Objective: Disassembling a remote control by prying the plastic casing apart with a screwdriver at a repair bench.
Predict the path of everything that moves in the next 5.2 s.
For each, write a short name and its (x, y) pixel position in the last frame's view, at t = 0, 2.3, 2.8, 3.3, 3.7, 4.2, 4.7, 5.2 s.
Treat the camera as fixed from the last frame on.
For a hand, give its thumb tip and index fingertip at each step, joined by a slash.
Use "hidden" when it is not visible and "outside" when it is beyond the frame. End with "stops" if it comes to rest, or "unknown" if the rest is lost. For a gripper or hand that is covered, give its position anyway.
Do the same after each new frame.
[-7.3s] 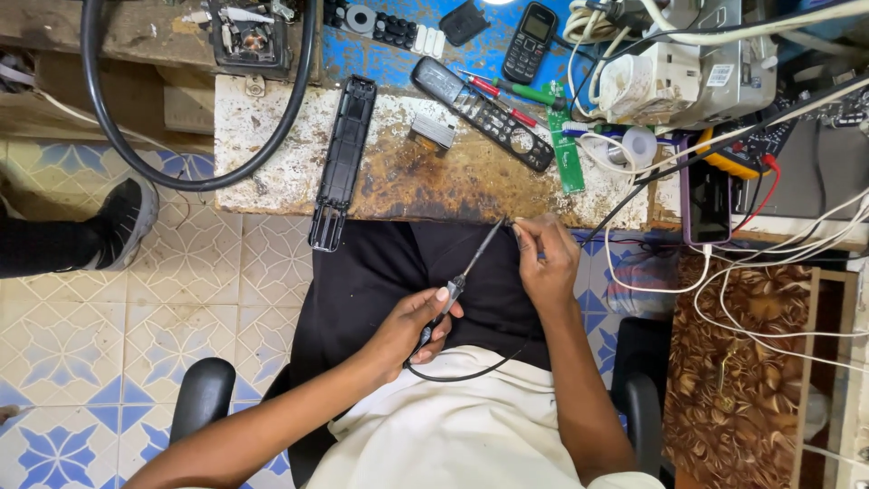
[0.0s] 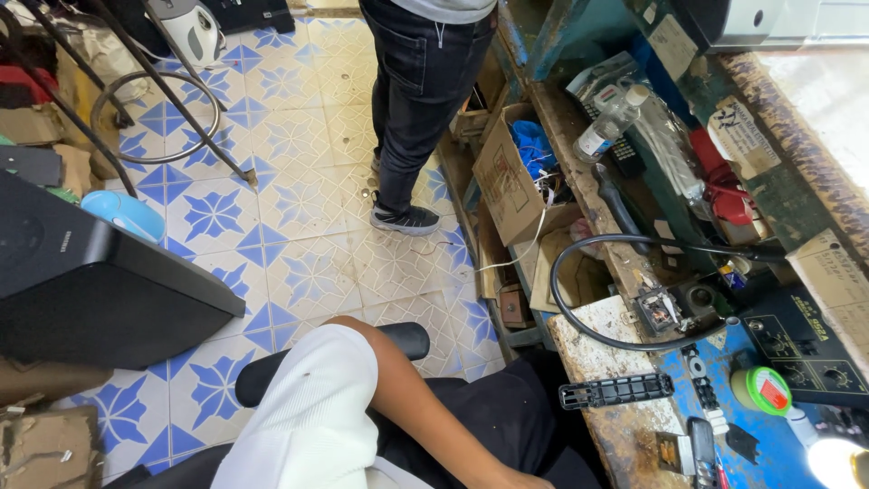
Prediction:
soldering iron with black and grey handle: hidden outside (572, 484) stops
small thin metal piece: hidden hidden outside (646, 460) stops

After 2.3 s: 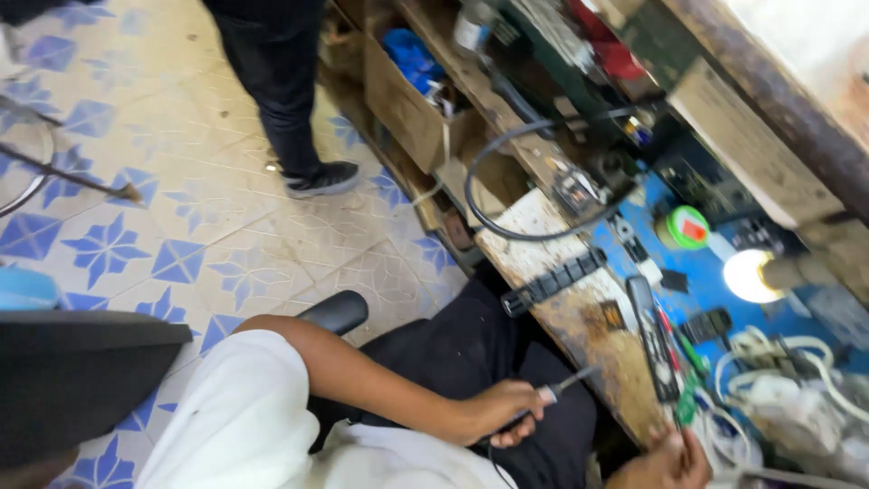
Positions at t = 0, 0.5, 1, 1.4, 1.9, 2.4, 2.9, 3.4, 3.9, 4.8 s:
soldering iron with black and grey handle: (543, 397) (541, 385) (542, 387) (541, 385) (537, 383) (538, 384) (539, 384) (537, 385) (537, 385) (528, 383)
small thin metal piece: hidden (666, 358) (599, 341) (599, 339) stops
left hand: (548, 398)/(538, 414) (538, 382)/(534, 412) (541, 389)/(535, 412) (538, 384)/(534, 410) (530, 376)/(530, 409) (530, 378)/(530, 408) (540, 393)/(527, 405) (540, 398)/(523, 401) stops
right hand: (688, 437)/(688, 433) (670, 365)/(672, 363) (609, 344)/(599, 352) (614, 342)/(602, 348) (607, 343)/(598, 348) (611, 342)/(601, 350) (612, 346)/(605, 348) (608, 337)/(597, 342) (609, 341)/(599, 339) (611, 343)/(605, 341)

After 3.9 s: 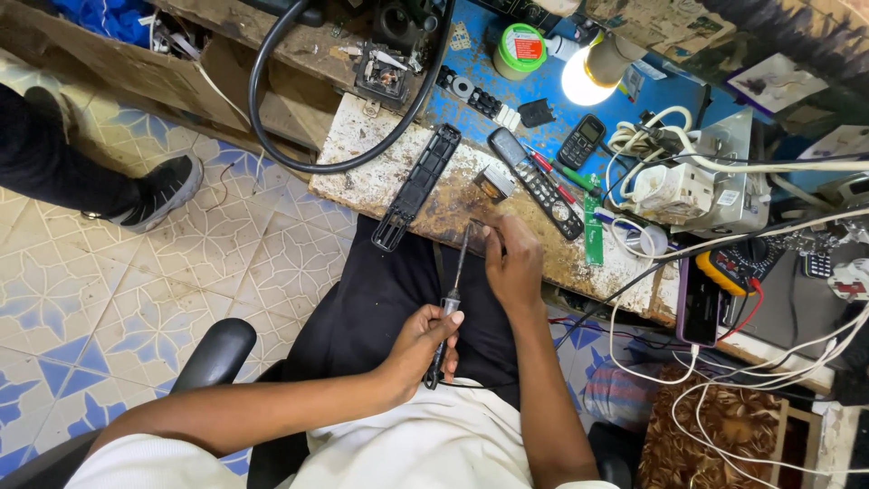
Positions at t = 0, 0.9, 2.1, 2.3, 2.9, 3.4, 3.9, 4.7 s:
small thin metal piece: (478, 224) (480, 223) (458, 233) stops
right hand: (489, 227)/(483, 227) (492, 227)/(489, 225) (465, 233)/(462, 237) (463, 235)/(461, 237) (469, 226)/(465, 229) stops

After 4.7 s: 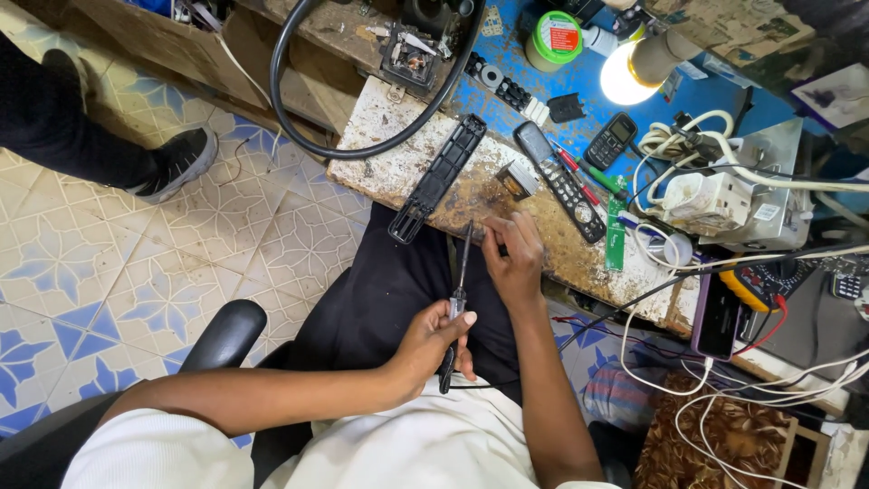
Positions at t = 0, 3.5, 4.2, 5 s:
soldering iron with black and grey handle: (458, 304) (471, 284) (468, 287) hidden
left hand: (474, 315)/(457, 331) (479, 295)/(471, 299) (478, 293)/(468, 302) unknown
right hand: (488, 223)/(484, 227) (487, 235)/(488, 224) (483, 240)/(481, 232) (481, 238)/(480, 250)

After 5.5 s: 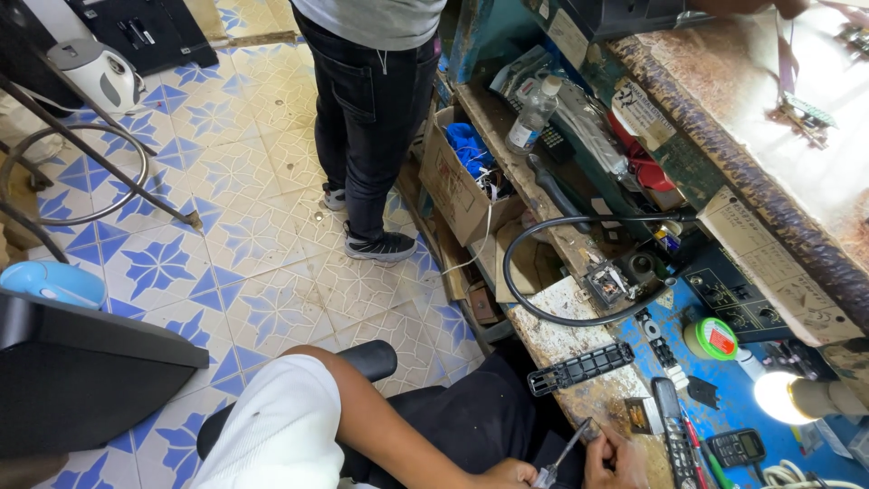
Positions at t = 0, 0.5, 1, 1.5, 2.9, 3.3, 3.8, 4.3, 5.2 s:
right hand: (604, 434)/(604, 425) (602, 434)/(594, 446) (605, 433)/(600, 428) (602, 430)/(601, 428) (614, 423)/(610, 416) stops

